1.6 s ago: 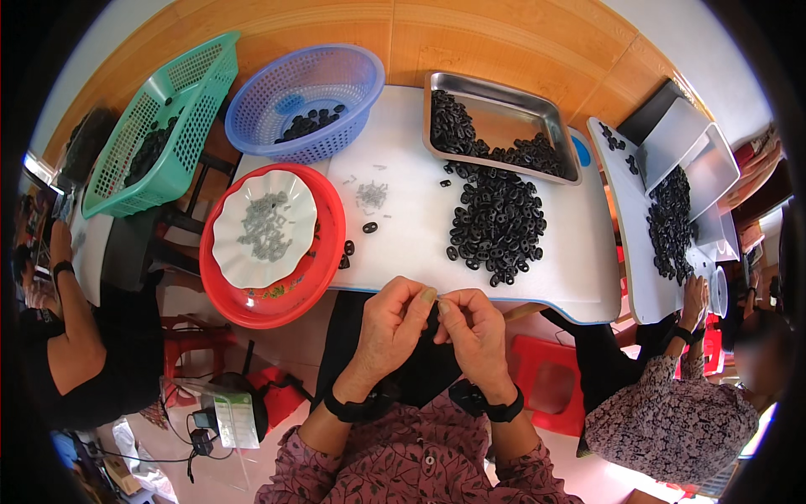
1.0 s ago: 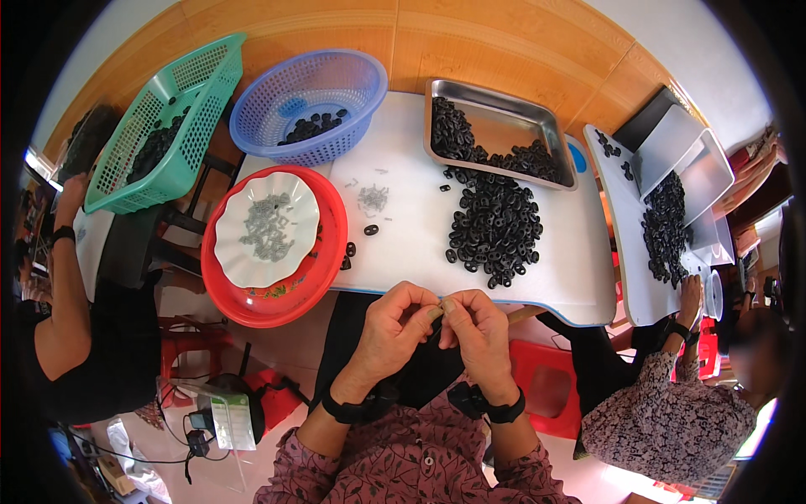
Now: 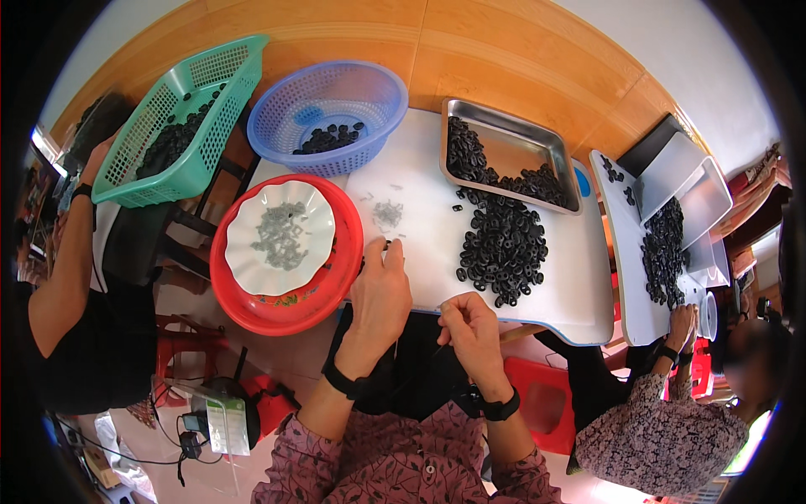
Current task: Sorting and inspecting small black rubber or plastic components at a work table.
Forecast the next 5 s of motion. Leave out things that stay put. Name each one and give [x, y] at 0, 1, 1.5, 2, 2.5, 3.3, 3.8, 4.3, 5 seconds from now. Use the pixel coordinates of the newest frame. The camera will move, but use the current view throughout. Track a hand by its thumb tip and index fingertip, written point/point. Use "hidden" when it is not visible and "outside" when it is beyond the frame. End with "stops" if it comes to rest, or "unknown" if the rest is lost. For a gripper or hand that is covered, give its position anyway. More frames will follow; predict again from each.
black oval plastic piece: [385, 246] [398, 272] [391, 271] stops
left hand: [398, 264]/[399, 251] [401, 277]/[397, 268] [394, 280]/[389, 265] [390, 282]/[389, 269] [419, 312]/[427, 298] [430, 318]/[431, 319] [422, 310]/[424, 314] unknown
right hand: [447, 304]/[446, 309] [436, 267]/[438, 266] [401, 236]/[395, 229] [401, 243]/[404, 236] [431, 307]/[429, 311] [507, 313]/[506, 311] [512, 298]/[515, 294] [502, 296]/[505, 297] [503, 284]/[509, 290]

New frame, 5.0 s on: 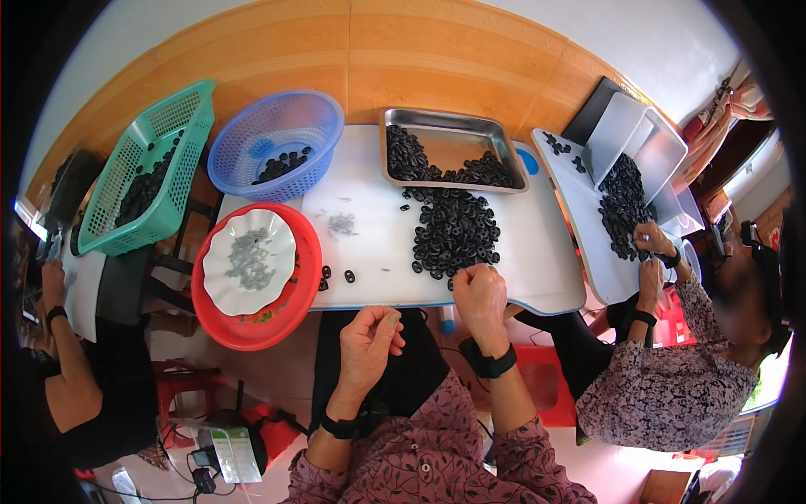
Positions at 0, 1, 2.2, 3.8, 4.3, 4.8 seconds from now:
right hand: [461, 272]/[469, 276] [409, 319]/[410, 318] [409, 323]/[407, 317] [412, 328]/[412, 320] [408, 336]/[408, 327] [418, 333]/[417, 322]

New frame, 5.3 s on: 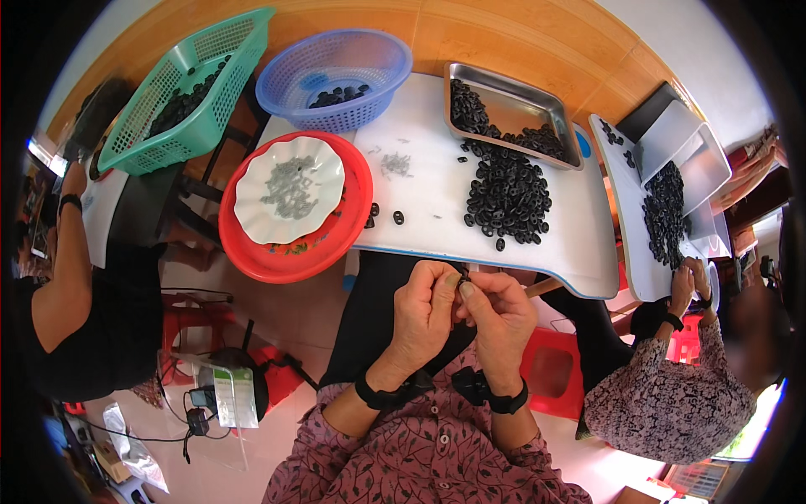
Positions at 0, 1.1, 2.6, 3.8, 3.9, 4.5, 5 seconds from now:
black oval plastic piece: [462, 278] [444, 261] [448, 264] [436, 261] [435, 261] [428, 272] [434, 281]
left hand: [453, 274]/[453, 281] [436, 259]/[441, 269] [440, 261]/[443, 267] [428, 256]/[428, 262] [425, 255]/[427, 261] [415, 265]/[418, 271] [425, 274]/[425, 277]
right hand: [469, 287]/[471, 276] [450, 275]/[450, 264] [454, 269]/[453, 262] [444, 265]/[441, 255] [443, 266]/[440, 256] [449, 276]/[444, 261] [444, 282]/[440, 272]

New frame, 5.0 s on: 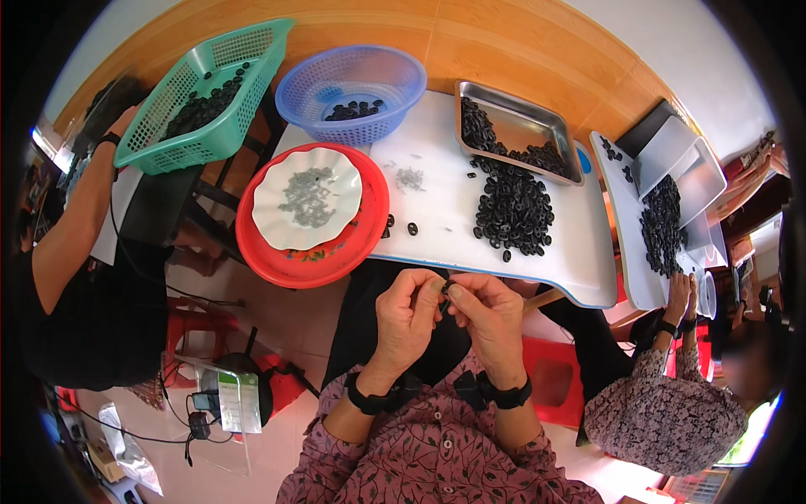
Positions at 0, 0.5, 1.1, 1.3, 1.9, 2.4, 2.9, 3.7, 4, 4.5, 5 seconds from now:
black oval plastic piece: [412, 228] [412, 228] [412, 228] [412, 228] [421, 241] [442, 260] [444, 265] [450, 269] stops
black oval plastic piece: [447, 289] [451, 287] [455, 274] [455, 275] [457, 277] [457, 275] [460, 274] [458, 276] stops
left hand: [439, 282]/[439, 285] [442, 282]/[442, 287] [422, 247]/[412, 238] [422, 238]/[406, 227] [425, 249]/[412, 239] [434, 261]/[441, 248] [444, 281]/[444, 255] [449, 288]/[450, 260] [451, 290]/[453, 263] stops

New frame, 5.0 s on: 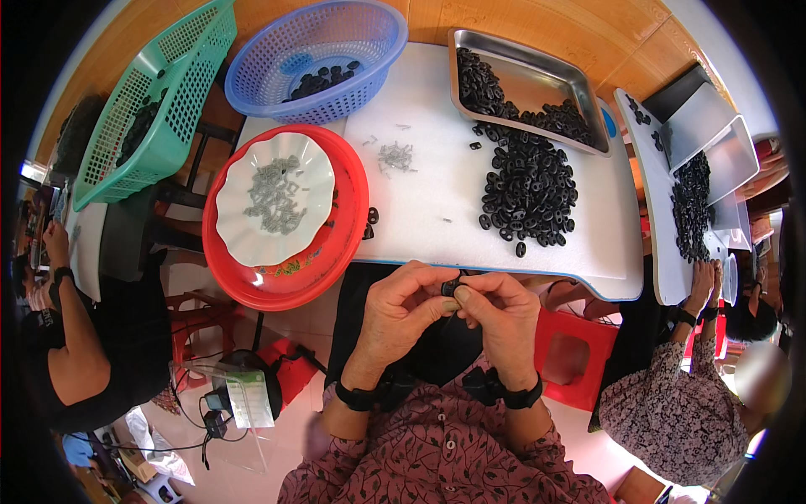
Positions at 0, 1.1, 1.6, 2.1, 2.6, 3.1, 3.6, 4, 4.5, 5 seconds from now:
black oval plastic piece: [448, 289] [451, 294] [450, 292] [450, 296] [452, 298] [449, 303] [455, 314] [458, 329] [450, 320] [431, 299]
black oval plastic piece: [453, 290] [454, 295] [452, 293] [452, 297] [454, 299] [451, 304] [457, 315] [460, 330] [453, 319] [436, 298]
left hand: [453, 302]/[454, 273] [453, 308]/[454, 280] [455, 306]/[453, 276] [452, 309]/[455, 281] [452, 312]/[456, 284] [451, 316]/[455, 287] [456, 326]/[460, 302] [463, 341]/[469, 315] [452, 330]/[459, 303] [436, 310]/[442, 280]
right hand: [465, 291]/[464, 283] [465, 297]/[463, 289] [466, 292]/[462, 290] [465, 295]/[461, 294] [465, 299]/[464, 297] [464, 301]/[464, 300] [464, 317]/[469, 311] [465, 330]/[474, 324] [469, 314]/[466, 315] [452, 295]/[450, 298]

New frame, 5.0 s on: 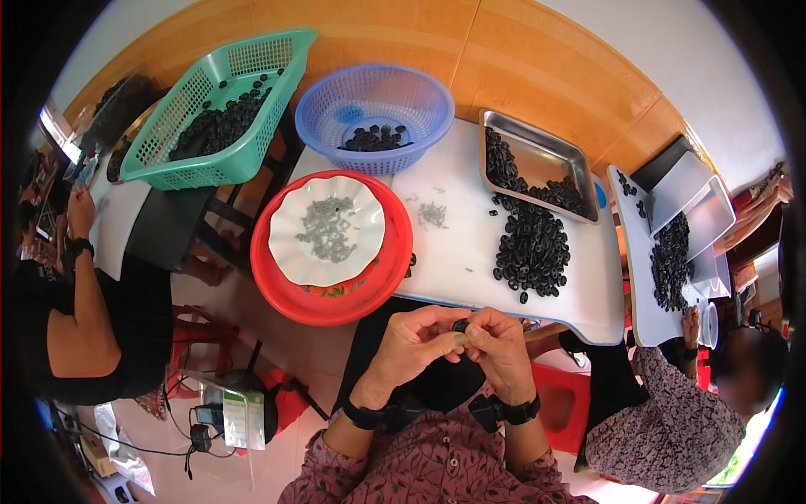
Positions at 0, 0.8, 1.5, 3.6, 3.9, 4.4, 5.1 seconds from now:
black oval plastic piece: [460, 326] [378, 142] hidden hidden hidden hidden hidden
black oval plastic piece: [461, 328] [378, 142] hidden hidden hidden hidden hidden
tiny translucent grey pin: [469, 270] [469, 270] [469, 270] [464, 312] [467, 307] [434, 278] hidden
left hand: [461, 336]/[467, 313] [385, 142]/[381, 137] [449, 267]/[446, 256] [458, 310]/[457, 310] [462, 304]/[460, 313] [429, 292]/[440, 298] [431, 296]/[441, 302]
right hand: [475, 325]/[471, 329] [467, 283]/[474, 288] [468, 284]/[475, 290] [469, 316]/[466, 322] [468, 314]/[471, 316] [444, 281]/[445, 281] [430, 235]/[434, 234]

